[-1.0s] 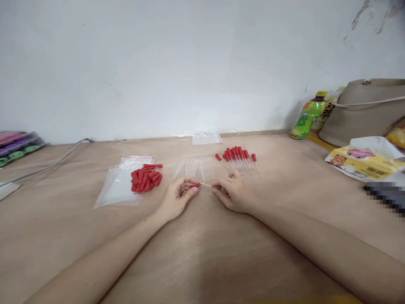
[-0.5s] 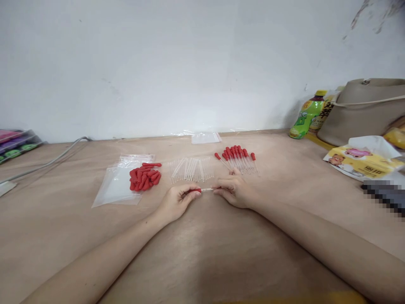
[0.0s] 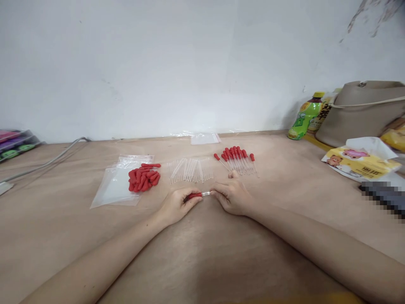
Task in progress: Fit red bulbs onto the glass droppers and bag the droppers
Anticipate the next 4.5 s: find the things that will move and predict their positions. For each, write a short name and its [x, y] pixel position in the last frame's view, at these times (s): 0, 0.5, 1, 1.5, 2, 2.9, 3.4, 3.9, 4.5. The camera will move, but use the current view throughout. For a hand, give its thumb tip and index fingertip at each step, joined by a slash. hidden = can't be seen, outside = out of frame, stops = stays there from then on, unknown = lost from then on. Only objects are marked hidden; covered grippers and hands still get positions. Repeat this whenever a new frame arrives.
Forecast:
red rubber bulb: [196, 195] [195, 194] [218, 151] [220, 154] [220, 154] hidden hidden hidden hidden
glass dropper tube: [209, 193] [208, 192] [224, 161] hidden hidden hidden hidden hidden hidden
pile of red rubber bulbs: [144, 178] [144, 178] [144, 178] [144, 178] [144, 178] [151, 177] [156, 177] stops
stack of clear zip bags: [120, 182] [120, 182] [120, 182] [120, 182] [120, 182] [123, 178] [127, 177] stops
left hand: [200, 197]/[202, 197] [200, 196]/[203, 194] [198, 194]/[200, 192] [198, 194]/[200, 194] [197, 192]/[198, 192] [162, 168]/[164, 168] [165, 163]/[163, 164] [170, 166]/[167, 164] [186, 178]/[184, 169]
right hand: [214, 191]/[212, 194] [211, 193]/[214, 198] [225, 159]/[228, 167] [223, 162]/[227, 167] [218, 163]/[223, 170] [214, 166]/[217, 169] [217, 165]/[220, 170] [225, 171]/[229, 174] [226, 178]/[224, 175]

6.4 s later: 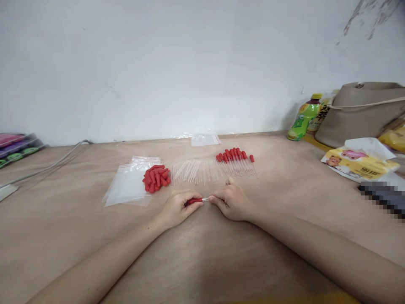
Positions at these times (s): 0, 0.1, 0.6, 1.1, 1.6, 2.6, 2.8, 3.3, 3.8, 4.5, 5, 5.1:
red rubber bulb: [196, 200] [196, 200] [197, 195] [224, 152] [221, 152] hidden hidden hidden hidden hidden hidden hidden
glass dropper tube: [209, 199] [209, 199] [211, 197] [230, 161] hidden hidden hidden hidden hidden hidden hidden hidden
red rubber bulb: hidden hidden hidden hidden hidden hidden [159, 171] [197, 194] [196, 189] [200, 197] stops
glass dropper tube: hidden hidden hidden hidden hidden [223, 177] [221, 177] [222, 176] [215, 186] [212, 195] stops
left hand: [201, 202]/[204, 202] [202, 202]/[205, 202] [199, 197]/[201, 186] [198, 196]/[199, 198] [198, 196]/[199, 198] [164, 169]/[162, 169] [164, 169]/[163, 172] [196, 194]/[196, 195] [198, 191]/[201, 190] [201, 197]/[206, 198] stops
right hand: [211, 197]/[217, 206] [211, 197]/[215, 207] [214, 196]/[217, 202] [229, 158]/[230, 165] [220, 163]/[223, 169] [227, 182]/[225, 180] [226, 182]/[222, 179] [228, 181]/[223, 180] [221, 190]/[217, 189] [218, 195]/[213, 197] [219, 195]/[215, 199] [218, 195]/[216, 200]

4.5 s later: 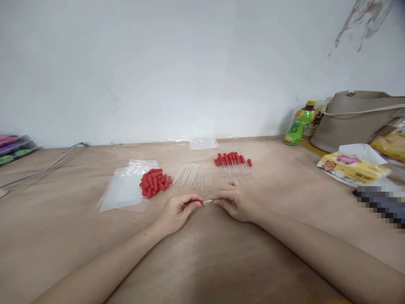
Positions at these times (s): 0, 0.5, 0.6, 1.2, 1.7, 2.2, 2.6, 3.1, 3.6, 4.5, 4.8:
red rubber bulb: [198, 202] [196, 201] [196, 203] [197, 207] [200, 194] [220, 160] hidden hidden hidden hidden hidden
red rubber bulb: hidden hidden hidden hidden hidden hidden hidden [169, 179] [169, 179] [182, 178] [195, 204]
glass dropper tube: hidden hidden hidden hidden hidden hidden hidden hidden [211, 166] [222, 180] [218, 183]
left hand: [199, 202]/[204, 203] [201, 204]/[204, 203] [201, 205]/[204, 204] [202, 210]/[205, 209] [196, 200]/[198, 187] [195, 199]/[197, 200] [195, 199]/[197, 201] [195, 199]/[197, 201] [187, 191]/[186, 190] [178, 185]/[176, 183] [193, 206]/[196, 201]
right hand: [217, 200]/[211, 202] [217, 200]/[213, 203] [216, 200]/[215, 205] [211, 204]/[213, 214] [214, 198]/[218, 207] [222, 166]/[224, 173] [219, 165]/[225, 171] [210, 170]/[216, 174] [214, 168]/[217, 172] [228, 182]/[225, 181] [226, 186]/[221, 186]

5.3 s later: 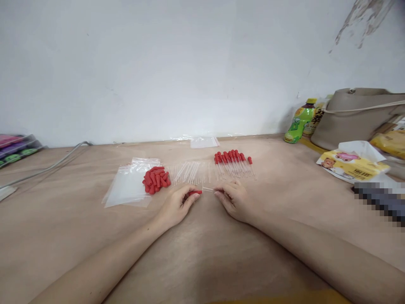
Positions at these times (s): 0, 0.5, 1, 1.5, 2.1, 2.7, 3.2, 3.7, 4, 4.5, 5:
red rubber bulb: [196, 193] [196, 195] [198, 198] [197, 198] [197, 200] [222, 159] [223, 155] hidden hidden hidden hidden
glass dropper tube: [211, 190] [210, 195] [211, 197] [211, 196] [210, 199] [229, 169] hidden hidden hidden hidden hidden
left hand: [198, 193]/[201, 194] [199, 196]/[202, 197] [202, 201]/[204, 200] [201, 201]/[203, 199] [202, 202]/[204, 200] [198, 198]/[199, 195] [199, 198]/[200, 199] [198, 199]/[200, 199] [198, 199]/[200, 200] [192, 193]/[189, 196] [147, 164]/[144, 167]
right hand: [218, 194]/[214, 193] [215, 198]/[210, 199] [216, 197]/[214, 200] [217, 195]/[216, 199] [211, 196]/[217, 205] [228, 163]/[232, 173] [224, 159]/[228, 166] [216, 166]/[219, 170] [214, 169]/[218, 174] [223, 177]/[226, 180] [232, 184]/[227, 178]

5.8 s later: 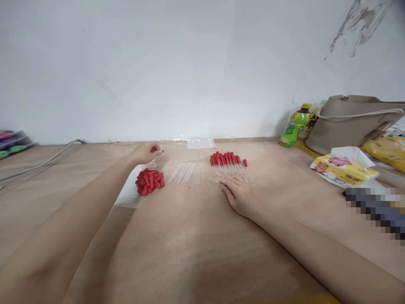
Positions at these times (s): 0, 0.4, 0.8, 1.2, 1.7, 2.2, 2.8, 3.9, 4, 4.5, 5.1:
red rubber bulb: [154, 149] [189, 195] [188, 195] [189, 201] [189, 200] [190, 201] [191, 203] [209, 162] stops
glass dropper tube: [218, 182] [210, 186] [203, 194] [203, 198] [205, 199] [205, 199] [205, 202] [213, 171] stops
left hand: [165, 156]/[161, 159] [192, 197]/[195, 194] [193, 197]/[197, 199] [193, 200]/[197, 203] [195, 203]/[197, 201] [196, 205]/[198, 202] [198, 207]/[200, 203] [195, 203]/[196, 200] [195, 203]/[196, 200] [195, 202]/[196, 201] [149, 164]/[143, 166]
right hand: [225, 187]/[219, 184] [219, 189]/[216, 189] [213, 197]/[209, 197] [211, 198]/[207, 200] [210, 198]/[209, 199] [211, 198]/[211, 202] [208, 200]/[214, 209] [211, 166]/[215, 170] [208, 166]/[213, 170] [204, 171]/[207, 174] [221, 190]/[222, 193]

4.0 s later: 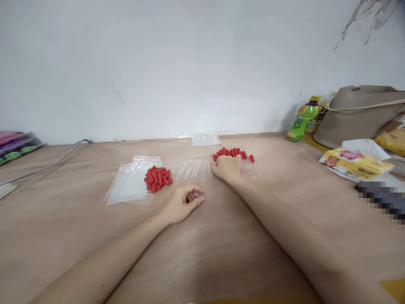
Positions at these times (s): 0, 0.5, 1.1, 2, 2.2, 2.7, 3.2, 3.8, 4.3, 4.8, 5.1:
red rubber bulb: hidden hidden hidden [199, 188] [199, 190] [199, 191] [200, 194] [200, 195] [200, 197] [216, 168] [216, 150]
glass dropper tube: hidden hidden [223, 183] [219, 184] [213, 190] [213, 192] [213, 194] [214, 194] [214, 196] [228, 175] [222, 160]
left hand: [204, 198]/[204, 196] [203, 198]/[204, 197] [156, 161]/[150, 163] [201, 191]/[203, 187] [202, 191]/[204, 191] [202, 193]/[204, 193] [203, 197]/[206, 198] [205, 199]/[207, 197] [206, 200]/[208, 199] [204, 198]/[204, 187] [204, 199]/[204, 195]
right hand: [214, 162]/[218, 166] [210, 167]/[213, 170] [229, 186]/[230, 188] [226, 188]/[220, 186] [221, 193]/[216, 191] [220, 194]/[212, 193] [220, 195]/[215, 196] [221, 194]/[219, 197] [218, 195]/[217, 201] [231, 177]/[230, 181] [221, 159]/[225, 167]

